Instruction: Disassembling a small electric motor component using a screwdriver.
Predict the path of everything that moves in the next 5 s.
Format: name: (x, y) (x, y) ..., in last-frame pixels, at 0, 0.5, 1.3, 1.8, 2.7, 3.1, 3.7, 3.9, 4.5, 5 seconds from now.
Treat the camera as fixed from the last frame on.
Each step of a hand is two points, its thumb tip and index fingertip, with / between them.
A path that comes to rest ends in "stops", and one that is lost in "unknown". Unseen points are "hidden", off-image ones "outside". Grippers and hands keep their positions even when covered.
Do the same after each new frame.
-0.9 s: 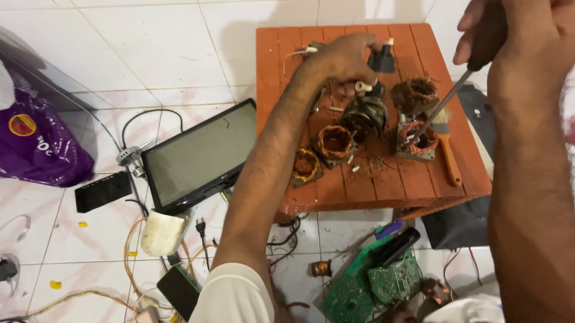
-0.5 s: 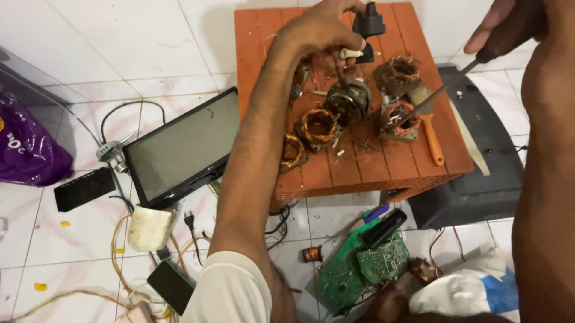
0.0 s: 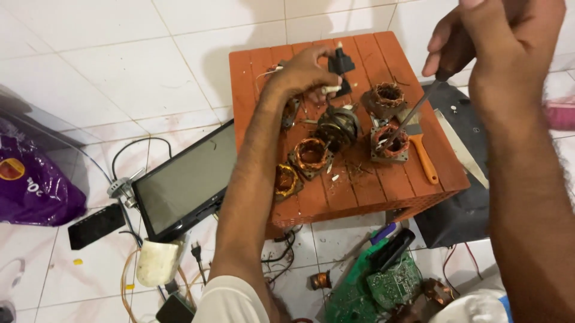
brown-handled screwdriver: (438, 83) (445, 75) (447, 62) (450, 59) (438, 64) (442, 35) (444, 43) (437, 42) (435, 41) (433, 60)
black plastic gear housing: (341, 62) (355, 80) (355, 80) (355, 80) (354, 82) (356, 62) outside outside outside (437, 25)
black cover with geared shaft: (339, 88) (342, 79) (342, 45) (338, 47) (322, 49) stops
left hand: (335, 84)/(337, 55) (341, 76)/(348, 56) (337, 38)/(340, 35) (333, 42)/(333, 40) (348, 84)/(348, 70) (346, 63)/(348, 58) outside outside outside (421, 7)/outside
right hand: outside/(456, 23) outside outside outside outside (430, 18)/(422, 22) outside/(420, 22) outside/(418, 15) outside/(437, 10) outside/(427, 23)

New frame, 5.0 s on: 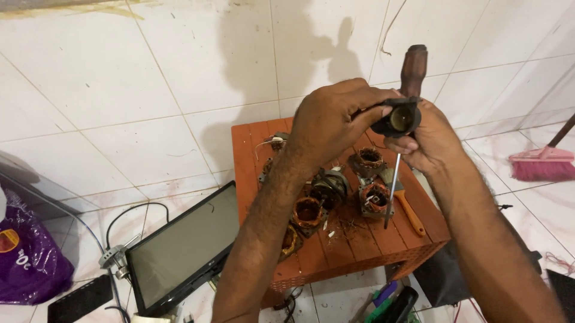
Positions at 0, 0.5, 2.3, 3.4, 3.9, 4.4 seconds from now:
brown-handled screwdriver: (402, 139) (411, 131) (494, 221) hidden hidden hidden
black plastic gear housing: (399, 118) (372, 98) (332, 147) stops
orange plastic stool: (337, 196) (337, 196) (337, 196) (337, 196) (337, 196) (330, 257)
left hand: (384, 110)/(393, 96) (358, 88)/(361, 81) outside unknown
right hand: (394, 98)/(393, 114) (402, 97)/(396, 100) (472, 194)/(476, 197) unknown

